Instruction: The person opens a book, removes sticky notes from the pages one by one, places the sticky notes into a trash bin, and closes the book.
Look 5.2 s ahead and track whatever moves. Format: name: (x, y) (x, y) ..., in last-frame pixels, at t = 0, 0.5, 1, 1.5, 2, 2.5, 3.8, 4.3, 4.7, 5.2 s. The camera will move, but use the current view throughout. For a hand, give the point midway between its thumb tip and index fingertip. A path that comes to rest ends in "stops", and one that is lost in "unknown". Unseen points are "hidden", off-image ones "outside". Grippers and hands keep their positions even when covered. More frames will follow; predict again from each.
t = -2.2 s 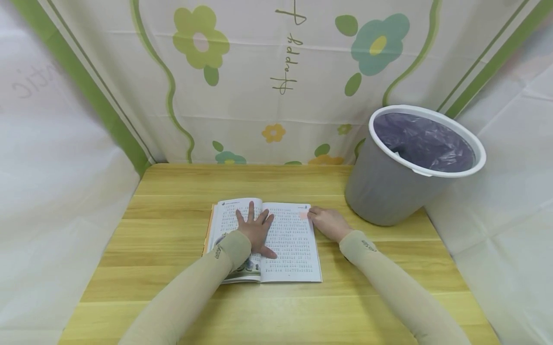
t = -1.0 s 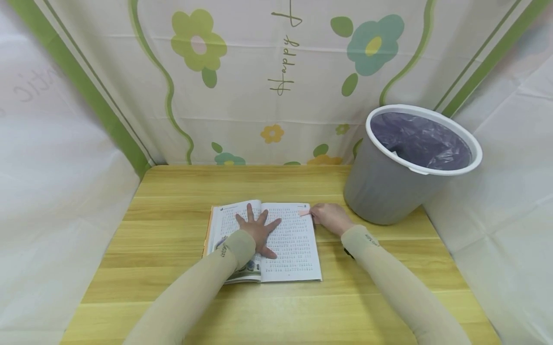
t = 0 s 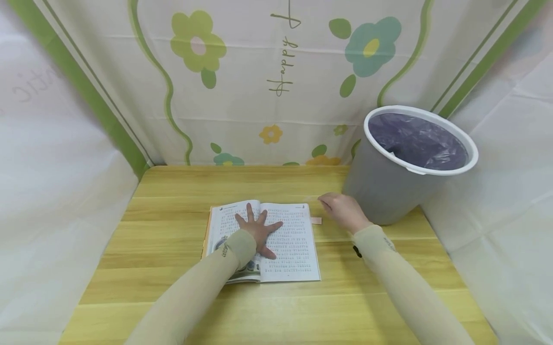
narrow pink sticky tab: (319, 198) (329, 207) (341, 219) (367, 212) (402, 174) (423, 142) (412, 136) hidden hidden hidden
right hand: (321, 203) (332, 213) (350, 227) (378, 219) (418, 183) (439, 148) (425, 138) (424, 141) (437, 128) (440, 129)

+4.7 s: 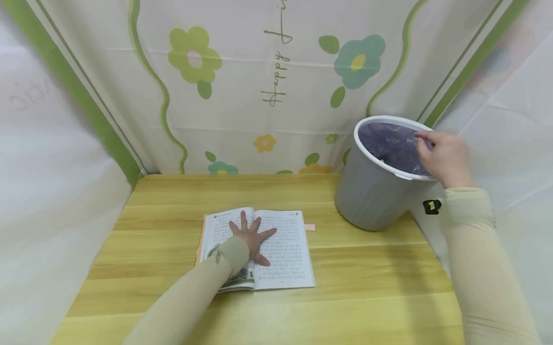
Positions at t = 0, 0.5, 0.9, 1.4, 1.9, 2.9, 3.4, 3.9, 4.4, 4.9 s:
right hand: (421, 136) (422, 137) (382, 174) (321, 224) (310, 237) (302, 235) (300, 235) stops

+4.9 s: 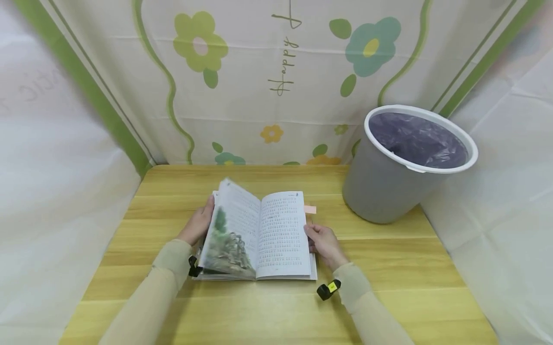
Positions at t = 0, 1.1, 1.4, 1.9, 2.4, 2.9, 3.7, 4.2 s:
left hand: (214, 204) (219, 211) (218, 220) (239, 224) (272, 233) (271, 237) unknown
right hand: (304, 230) (306, 229) (310, 232) (310, 235) (311, 236) (311, 238) (311, 232) (291, 243)

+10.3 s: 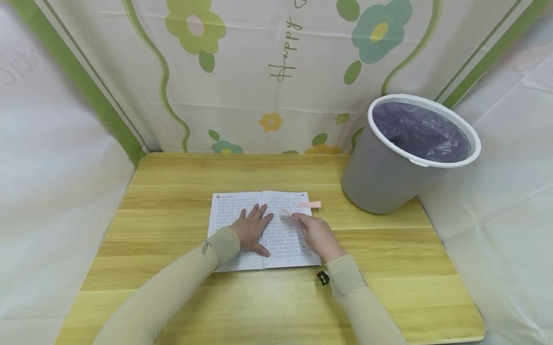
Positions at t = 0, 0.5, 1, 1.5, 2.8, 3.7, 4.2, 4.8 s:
square pink sticky note: (290, 214) (293, 213) (308, 203) (328, 194) (367, 163) (392, 140) (405, 128) (411, 130)
right hand: (295, 220) (299, 217) (315, 207) (334, 199) (380, 170) (408, 146) (419, 134) (426, 131)

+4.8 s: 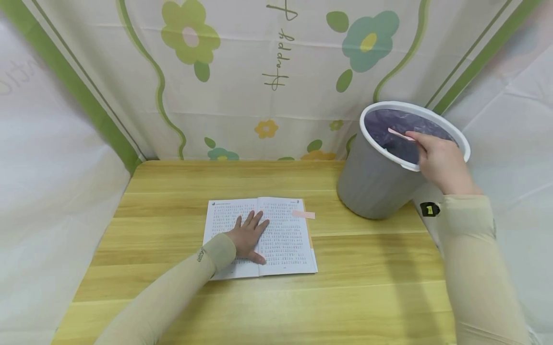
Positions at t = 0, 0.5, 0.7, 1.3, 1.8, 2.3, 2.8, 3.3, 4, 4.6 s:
right hand: (415, 137) (413, 133) (413, 135) (413, 141) (411, 133) (378, 154) (325, 204) (312, 219) (310, 217) (308, 216)

